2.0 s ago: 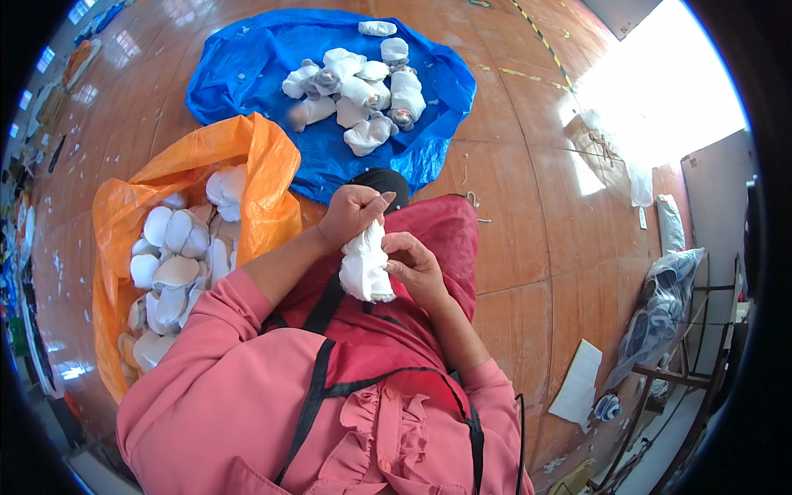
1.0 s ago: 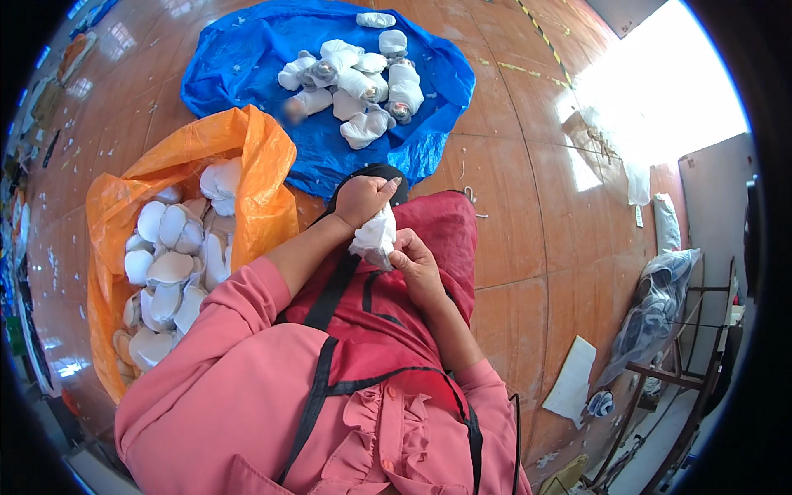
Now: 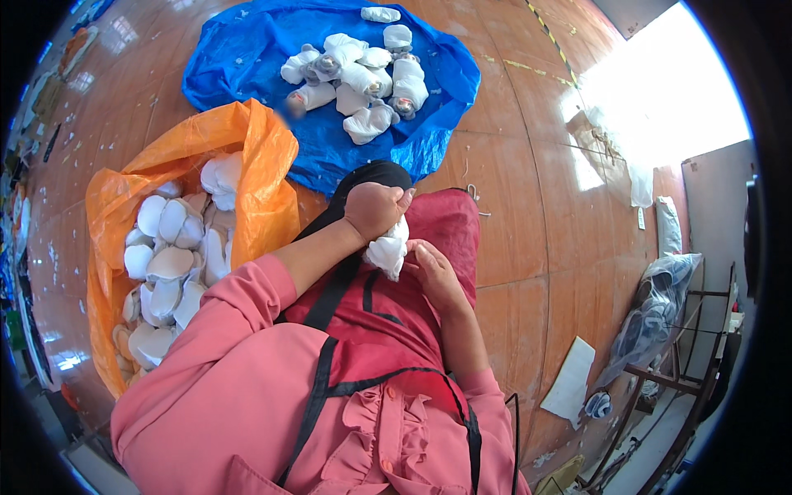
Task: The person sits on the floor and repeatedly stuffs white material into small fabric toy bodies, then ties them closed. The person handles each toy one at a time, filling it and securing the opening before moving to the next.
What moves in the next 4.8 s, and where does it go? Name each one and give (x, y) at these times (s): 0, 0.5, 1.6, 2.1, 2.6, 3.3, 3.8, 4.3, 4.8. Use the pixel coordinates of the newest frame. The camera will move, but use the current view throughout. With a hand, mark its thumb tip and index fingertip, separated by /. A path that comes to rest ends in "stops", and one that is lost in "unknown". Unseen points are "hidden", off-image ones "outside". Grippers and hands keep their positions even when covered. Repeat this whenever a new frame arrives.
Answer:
white plush doll with grey hood: (387, 241) (390, 242) (394, 226) (394, 222) (395, 225) (400, 259) (394, 261) (404, 275) (408, 248)
left hand: (412, 193)/(391, 206) (418, 194)/(400, 205) (410, 192)/(401, 192) (412, 189)/(400, 191) (412, 195)/(398, 195) (402, 264)/(422, 245) (380, 260)/(394, 238) (403, 278)/(406, 260) (389, 224)/(384, 198)
right hand: (413, 250)/(403, 247) (389, 261)/(399, 256) (401, 249)/(409, 236) (385, 239)/(404, 230) (396, 255)/(410, 251) (409, 270)/(424, 262) (409, 275)/(417, 267) (412, 265)/(417, 261) (437, 258)/(437, 257)

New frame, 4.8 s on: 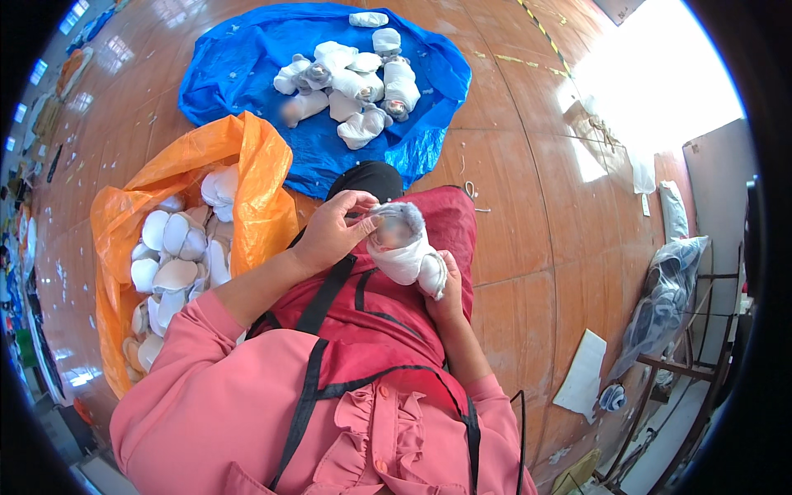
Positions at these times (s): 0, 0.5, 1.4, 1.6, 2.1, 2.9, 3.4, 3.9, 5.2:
white plush doll with grey hood: (402, 247) (396, 230) (374, 211) (366, 209) (365, 232) (382, 242) (381, 230) (362, 241) (402, 230)
left hand: (380, 224)/(374, 200) (397, 226)/(379, 188) (378, 209)/(369, 184) (368, 202)/(359, 183) (361, 216)/(364, 210) (390, 240)/(386, 229) (387, 238)/(380, 217) (348, 251)/(359, 210) (392, 247)/(403, 211)
right hand: (433, 256)/(433, 256) (421, 242)/(422, 243) (426, 243)/(427, 240) (403, 254)/(404, 246) (388, 252)/(399, 237) (397, 250)/(411, 230) (412, 250)/(423, 226) (405, 271)/(397, 252) (403, 259)/(408, 250)

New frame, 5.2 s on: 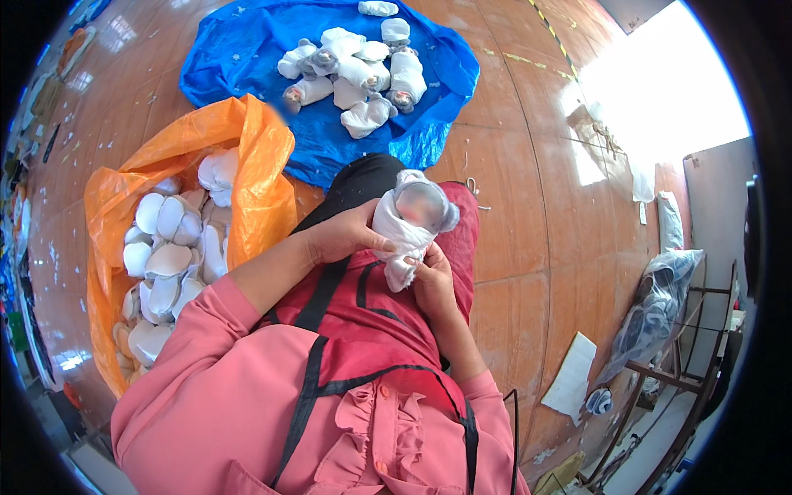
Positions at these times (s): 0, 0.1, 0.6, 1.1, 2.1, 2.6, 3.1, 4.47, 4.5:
white plush doll with grey hood: (407, 225) (409, 227) (428, 247) (390, 194) (411, 219) (412, 219) (410, 209) (405, 224) (406, 227)
left hand: (398, 243)/(410, 205) (407, 250)/(412, 207) (421, 273)/(422, 234) (399, 196)/(383, 181) (422, 247)/(418, 218) (416, 229)/(407, 208) (404, 201)/(403, 184) (409, 209)/(394, 200) (409, 210)/(398, 202)

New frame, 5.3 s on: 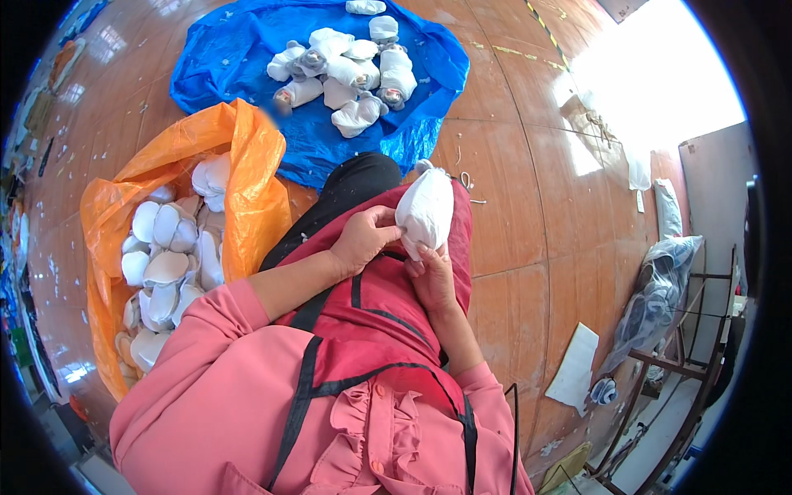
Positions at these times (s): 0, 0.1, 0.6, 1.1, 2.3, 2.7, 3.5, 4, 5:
white plush doll with grey hood: (426, 210) (422, 211) (407, 216) (412, 219) (400, 232) (403, 232) (398, 227) (392, 234) (389, 248)
left hand: (401, 229)/(405, 217) (398, 230)/(402, 218) (398, 244)/(403, 213) (400, 217)/(401, 207) (393, 200)/(409, 207) (395, 207)/(408, 208) (399, 239)/(404, 210) (400, 232)/(397, 220) (415, 264)/(426, 242)
right hand: (420, 247)/(427, 224) (416, 245)/(423, 224) (419, 236)/(412, 232) (424, 240)/(416, 233) (429, 244)/(410, 234) (417, 254)/(403, 245) (402, 268)/(403, 258) (398, 256)/(413, 240) (367, 273)/(363, 257)

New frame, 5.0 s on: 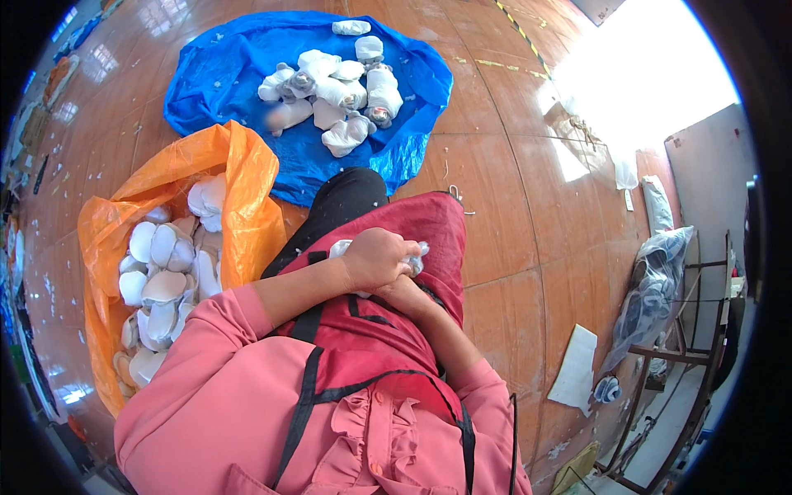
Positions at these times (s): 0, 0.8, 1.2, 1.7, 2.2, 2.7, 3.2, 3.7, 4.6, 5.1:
white plush doll with grey hood: (381, 260) (406, 255) (407, 260) (406, 258) (405, 255) (396, 245) (381, 245) (385, 244) (389, 256) (395, 258)
left hand: (407, 273)/(417, 252) (395, 263)/(396, 253) (388, 270)/(395, 263) (398, 265)/(397, 248) (397, 255)/(398, 251) (374, 252)/(378, 229) (403, 242)/(385, 222) (393, 215)/(394, 214) (391, 269)/(405, 238) (400, 274)/(410, 243)
right hand: (362, 285)/(357, 270) (415, 264)/(396, 253) (408, 274)/(387, 263) (402, 281)/(387, 262) (376, 280)/(374, 268) (408, 254)/(399, 252) (375, 268)/(380, 259) (397, 251)/(411, 241) (420, 248)/(410, 237) (424, 245)/(409, 237)

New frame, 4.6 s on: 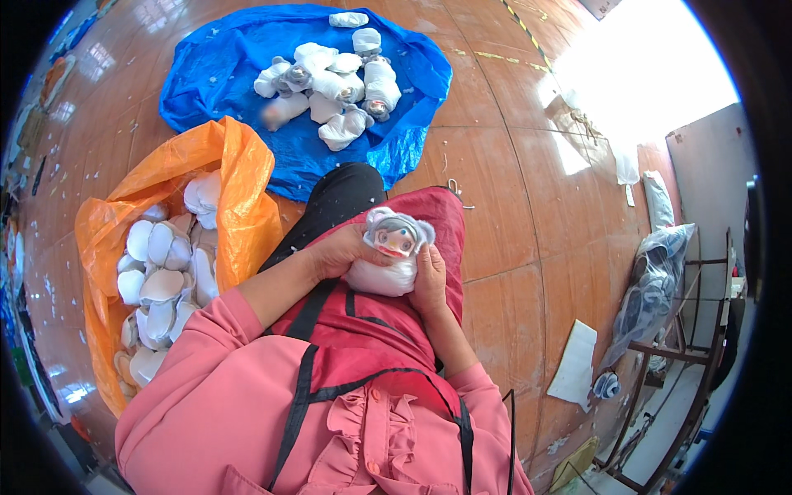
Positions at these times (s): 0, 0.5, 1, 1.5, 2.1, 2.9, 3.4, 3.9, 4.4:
white plush doll with grey hood: (387, 254) (393, 256) (399, 260) (395, 255) (395, 258) (397, 253) (394, 222) (390, 221) (410, 228)
left hand: (389, 268)/(404, 235) (398, 272)/(408, 240) (403, 276)/(406, 244) (398, 268)/(407, 232) (387, 228)/(383, 230) (404, 254)/(409, 232) (388, 208)/(390, 192) (377, 218)/(385, 189) (388, 215)/(406, 212)
right hand: (419, 245)/(408, 234) (423, 242)/(408, 234) (424, 240)/(408, 234) (411, 258)/(413, 236) (414, 261)/(413, 236) (424, 238)/(415, 224) (408, 249)/(415, 231) (399, 256)/(415, 234) (426, 239)/(427, 227)

